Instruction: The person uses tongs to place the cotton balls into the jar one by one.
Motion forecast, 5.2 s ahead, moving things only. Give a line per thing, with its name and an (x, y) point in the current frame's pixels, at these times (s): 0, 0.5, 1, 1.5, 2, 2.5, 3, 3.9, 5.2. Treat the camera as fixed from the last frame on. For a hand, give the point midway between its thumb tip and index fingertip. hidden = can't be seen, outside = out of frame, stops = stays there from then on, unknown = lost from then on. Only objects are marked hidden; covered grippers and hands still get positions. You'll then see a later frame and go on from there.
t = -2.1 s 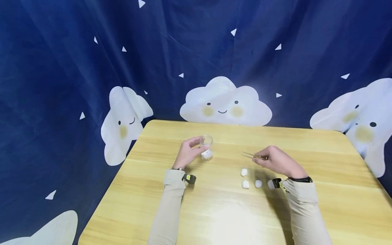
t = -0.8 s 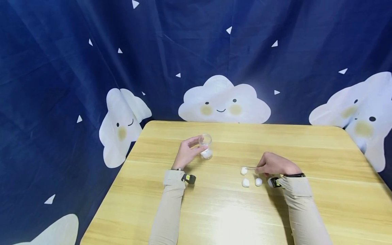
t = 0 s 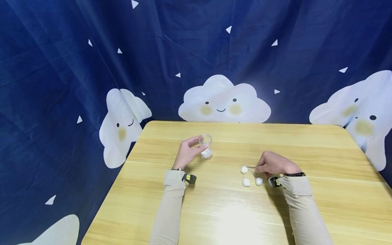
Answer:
metal tweezers: (254, 167) (254, 166) (256, 162) (256, 160) (256, 157) (251, 150) (244, 142) (230, 133) (215, 134)
white cotton ball: (244, 169) (245, 168) (246, 164) (247, 161) (246, 157) (241, 150) (234, 143) (221, 134) (204, 136)
right hand: (256, 174) (258, 172) (260, 170) (261, 167) (261, 164) (257, 157) (249, 149) (235, 140) (217, 141)

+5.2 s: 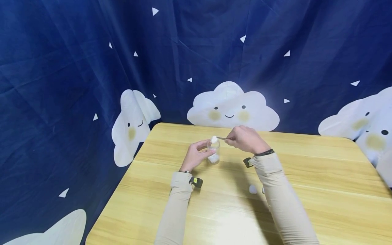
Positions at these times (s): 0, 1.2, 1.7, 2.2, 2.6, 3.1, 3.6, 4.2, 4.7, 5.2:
metal tweezers: (224, 139) (225, 138) (231, 141) (242, 144) (253, 150) (269, 160) (284, 173) (294, 188) (293, 194) (293, 196)
right hand: (227, 145) (229, 145) (236, 145) (248, 149) (260, 155) (272, 166) (284, 179) (292, 194) (293, 202) (292, 204)

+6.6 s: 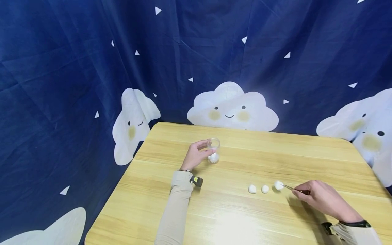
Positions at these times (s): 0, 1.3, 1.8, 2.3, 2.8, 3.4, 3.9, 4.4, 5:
metal tweezers: (294, 189) (287, 177) (283, 172) (283, 170) (277, 163) (269, 155) (260, 148) (248, 141) (235, 139)
white cotton ball: (279, 185) (272, 173) (270, 169) (269, 166) (264, 160) (256, 153) (248, 146) (237, 139) (225, 137)
right hand: (292, 195) (286, 181) (283, 177) (282, 176) (277, 169) (269, 162) (260, 154) (252, 148) (239, 145)

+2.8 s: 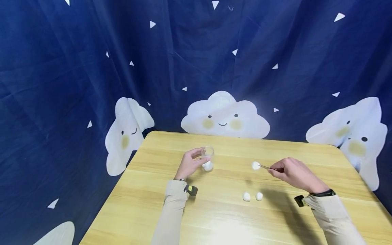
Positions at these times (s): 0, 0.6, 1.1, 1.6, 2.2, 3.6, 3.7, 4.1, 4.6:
metal tweezers: (269, 168) (261, 161) (252, 154) (241, 148) (228, 146) (221, 145) (221, 145) (221, 145) (225, 144)
white cotton ball: (256, 165) (248, 159) (240, 152) (230, 146) (218, 144) (210, 144) (210, 144) hidden hidden
right hand: (269, 174) (261, 167) (253, 160) (244, 154) (232, 151) (224, 151) (223, 151) (225, 150) (231, 150)

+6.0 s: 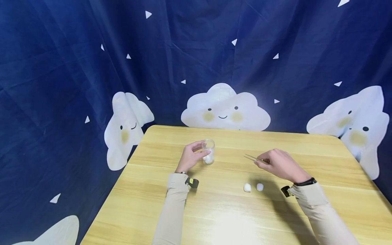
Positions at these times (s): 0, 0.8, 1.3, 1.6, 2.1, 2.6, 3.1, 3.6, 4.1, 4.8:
metal tweezers: (255, 159) (271, 176) (274, 185) (274, 188) (273, 190) (273, 191) (272, 189) (271, 187) (268, 182) (263, 172)
white cotton ball: (260, 187) (260, 187) (260, 187) (260, 187) (261, 188) (260, 187) (260, 186) (258, 184) (256, 179) (251, 170)
right hand: (262, 165) (275, 184) (276, 191) (278, 194) (275, 198) (275, 199) (274, 198) (276, 194) (273, 190) (268, 180)

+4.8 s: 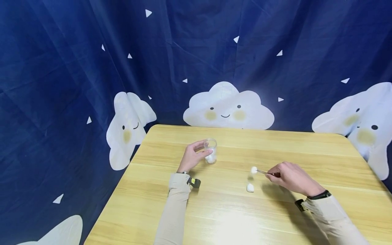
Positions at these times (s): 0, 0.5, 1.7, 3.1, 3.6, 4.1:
metal tweezers: (266, 173) (261, 166) (245, 146) (223, 139) (223, 137) (225, 136)
white cotton ball: (254, 170) (249, 164) (234, 144) (212, 136) (212, 136) hidden
right hand: (271, 181) (264, 174) (250, 153) (225, 145) (226, 143) (230, 141)

